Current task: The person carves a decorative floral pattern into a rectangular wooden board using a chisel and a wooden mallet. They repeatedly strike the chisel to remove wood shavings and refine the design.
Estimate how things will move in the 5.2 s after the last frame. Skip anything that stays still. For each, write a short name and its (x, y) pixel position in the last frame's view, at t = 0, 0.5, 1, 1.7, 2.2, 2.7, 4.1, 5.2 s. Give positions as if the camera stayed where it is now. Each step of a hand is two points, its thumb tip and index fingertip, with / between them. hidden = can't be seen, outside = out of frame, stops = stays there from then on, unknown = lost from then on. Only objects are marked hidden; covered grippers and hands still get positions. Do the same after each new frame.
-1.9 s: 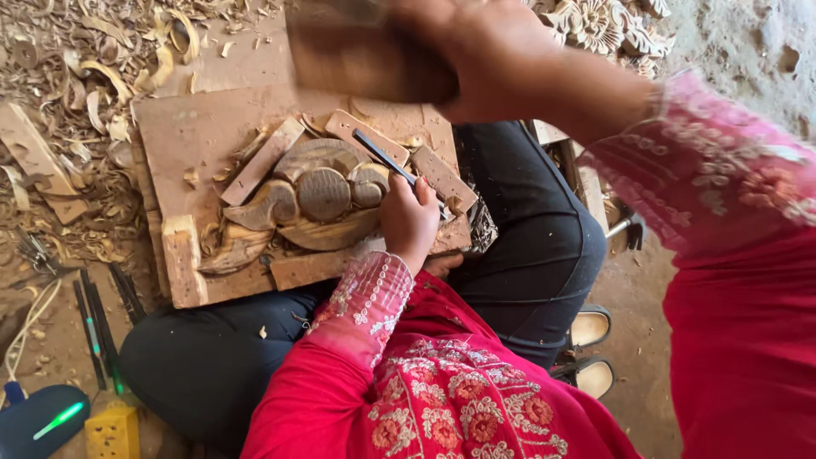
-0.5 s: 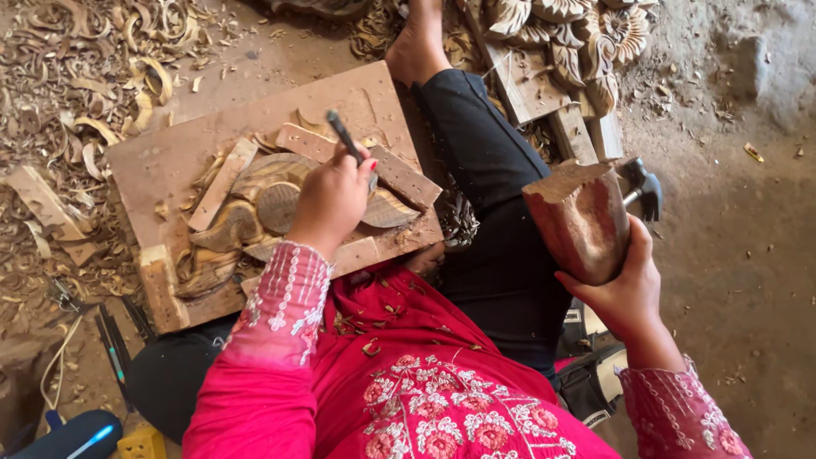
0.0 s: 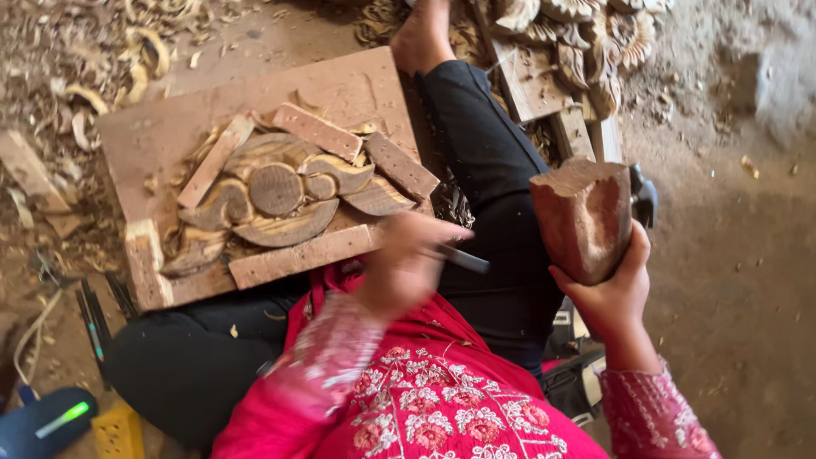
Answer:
metal chisel: (440, 250) (484, 228) (459, 222) (463, 222) (460, 217) (452, 217) (433, 234) (340, 160)
wooden mallet: (585, 227) (595, 236) (574, 248) (627, 269) (585, 264) (680, 280) (614, 300) (526, 266)
left hand: (450, 247)/(451, 231) (523, 242)/(516, 232) (510, 230)/(500, 234) (494, 229)/(482, 228) (498, 223)/(485, 224) (489, 231)/(474, 231) (458, 238)/(439, 238) (337, 145)/(338, 179)
right hand: (556, 270)/(631, 223) (558, 275)/(640, 224) (555, 310)/(630, 246) (577, 319)/(658, 250) (568, 311)/(613, 254) (601, 321)/(606, 267) (504, 346)/(578, 279) (504, 312)/(545, 278)

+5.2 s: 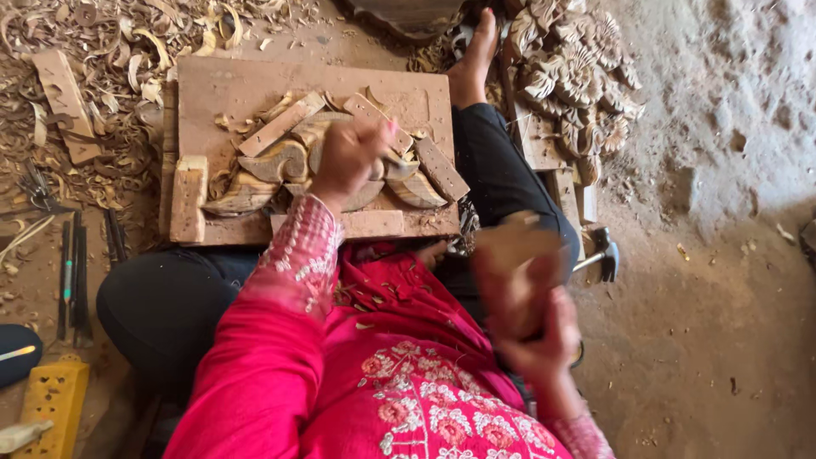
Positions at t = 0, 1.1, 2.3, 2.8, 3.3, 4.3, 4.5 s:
metal chisel: (383, 150) (368, 165) (423, 268) (489, 241) (333, 168) (471, 168) (467, 160)
wooden mallet: (520, 280) (548, 275) (577, 254) (581, 277) (578, 286) (584, 267) (654, 172)
left hand: (386, 135)/(373, 169) (386, 171)/(380, 166) (435, 272)/(438, 260) (512, 259)/(509, 251) (352, 168)/(346, 165) (451, 167)/(462, 154) (450, 164)/(450, 156)
right hand: (493, 322)/(537, 292) (521, 311)/(575, 277) (555, 289)/(615, 228) (549, 308)/(623, 274) (544, 319)/(620, 288) (557, 305)/(635, 262) (567, 227)/(646, 143)

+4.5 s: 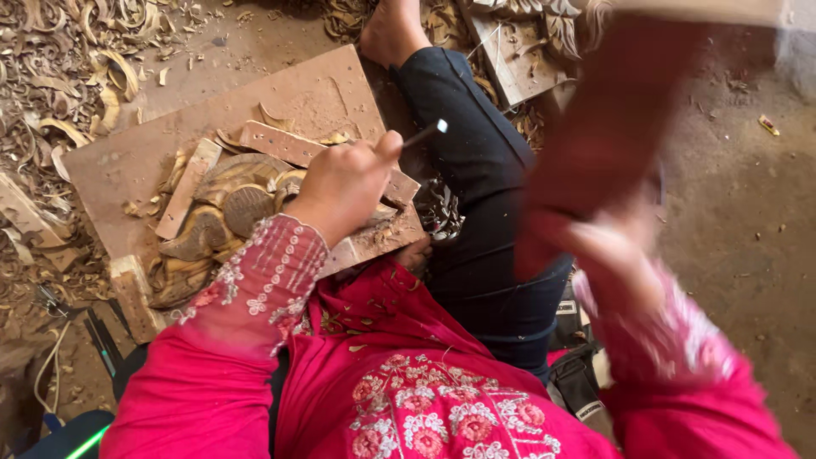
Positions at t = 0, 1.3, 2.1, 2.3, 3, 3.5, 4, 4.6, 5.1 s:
metal chisel: (407, 144) (315, 228) (273, 245) (264, 248) (306, 175) (322, 161) (360, 170) (351, 150) (373, 148)
wooden mallet: (612, 121) (550, 201) (373, 164) (372, 147) (437, 126) (328, 56) (348, 61) (365, 30) (392, 35)
left hand: (389, 157)/(385, 147) (339, 208)/(330, 206) (350, 202)/(335, 183) (319, 216)/(310, 207) (330, 172)/(320, 172) (339, 164)/(325, 161) (366, 167)/(353, 167) (366, 160)/(354, 156) (387, 160)/(373, 154)
right hand: (515, 225)/(591, 79) (531, 250)/(597, 167) (400, 177)/(337, 186) (411, 188)/(408, 110) (461, 189)/(498, 81) (363, 81)/(316, 7) (382, 76)/(319, 17) (412, 80)/outside (429, 66)/outside

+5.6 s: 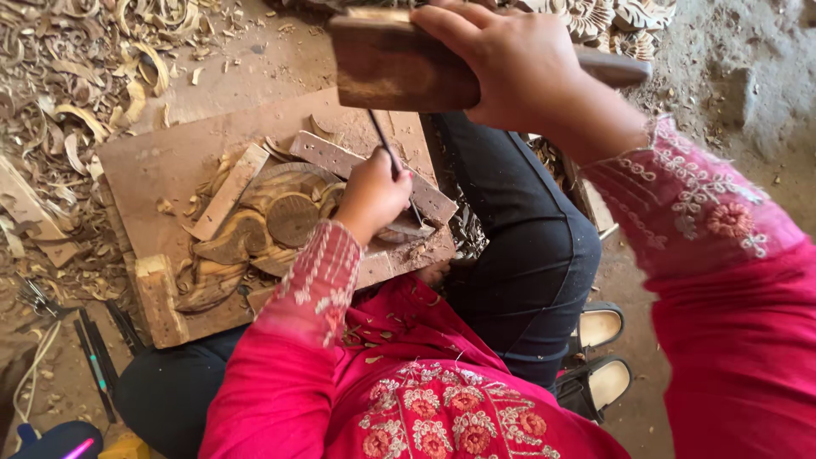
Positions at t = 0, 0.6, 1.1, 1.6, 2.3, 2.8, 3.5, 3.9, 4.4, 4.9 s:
metal chisel: (394, 163) (393, 152) (397, 164) (384, 169) (382, 201) (354, 216) (449, 276) (500, 266) (345, 210) (341, 212)
wooden mallet: (433, 64) (435, 65) (437, 66) (378, 48) (353, 126) (606, 235) (617, 238) stops
left hand: (409, 171)/(399, 170) (407, 167)/(396, 161) (410, 173)/(398, 166) (405, 177)/(393, 178) (392, 193)/(386, 198) (372, 213)/(378, 194) (456, 266)/(464, 258) (541, 282)/(536, 268) (371, 210)/(362, 207) (367, 214)/(358, 211)

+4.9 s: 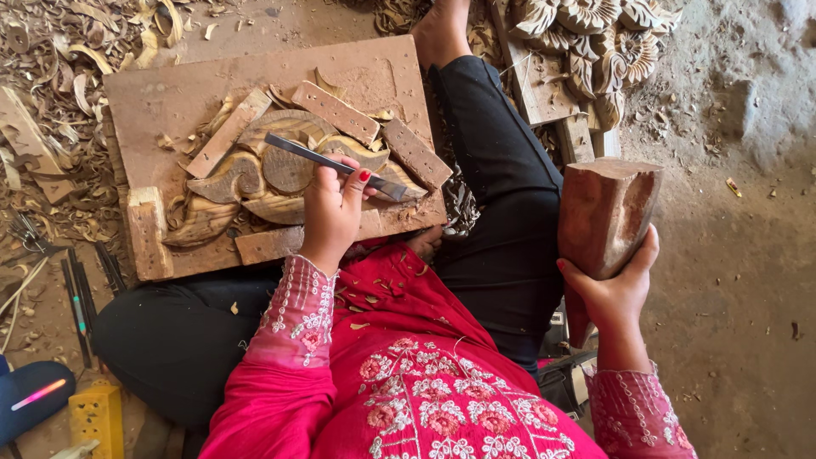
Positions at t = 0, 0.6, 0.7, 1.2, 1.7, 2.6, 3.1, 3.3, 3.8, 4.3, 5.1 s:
metal chisel: (338, 166) (504, 223) (500, 213) (494, 212) (484, 207) (499, 225) (494, 218) (481, 215) (472, 218) (453, 221) (349, 194)
wooden mallet: (606, 227) (611, 228) (614, 228) (643, 245) (660, 232) (665, 250) (682, 249) (622, 249) (587, 246) (550, 243) (586, 230)
left hand: (364, 171)/(355, 168) (549, 241)/(537, 231) (548, 229)/(534, 222) (539, 225)/(523, 218) (530, 219)/(516, 214) (545, 250)/(528, 242) (538, 232)/(522, 222) (533, 226)/(517, 218) (521, 227)/(504, 221) (497, 217)/(482, 217) (370, 191)/(360, 187)
right hand: (563, 262)/(648, 223) (569, 265)/(655, 230) (569, 267)/(654, 232) (589, 298)/(649, 225) (592, 283)/(649, 220) (618, 295)/(697, 241) (616, 298)/(676, 242) (579, 302)/(648, 235) (556, 302)/(640, 223) (534, 299)/(605, 217) (555, 277)/(636, 207)

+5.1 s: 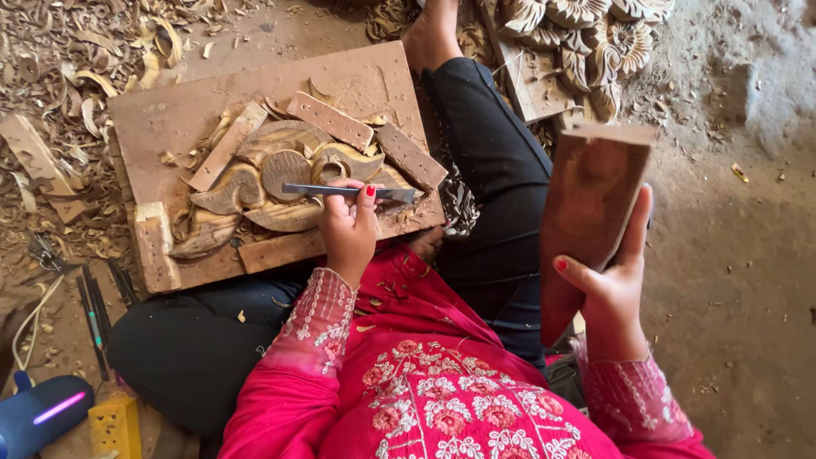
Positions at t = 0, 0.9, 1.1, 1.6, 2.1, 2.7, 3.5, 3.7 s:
metal chisel: (351, 193) hidden hidden hidden hidden hidden (350, 210) (492, 232)
wooden mallet: (590, 214) (403, 131) (421, 127) (412, 95) (397, 123) (459, 121) (605, 177) (621, 221)
left hand: (371, 188)/(362, 185) (390, 201)/(382, 182) (397, 197)/(390, 180) (386, 198)/(375, 191) (401, 198)/(394, 192) (411, 208)/(406, 194) (364, 207)/(364, 197) (522, 248)/(520, 229)
right hand: (560, 264)/(641, 188) (418, 149)/(346, 160) (425, 146)/(362, 154) (454, 144)/(462, 14) (450, 144)/(424, 105) (475, 138)/(423, 125) (580, 229)/(661, 162) (583, 259)/(667, 217)

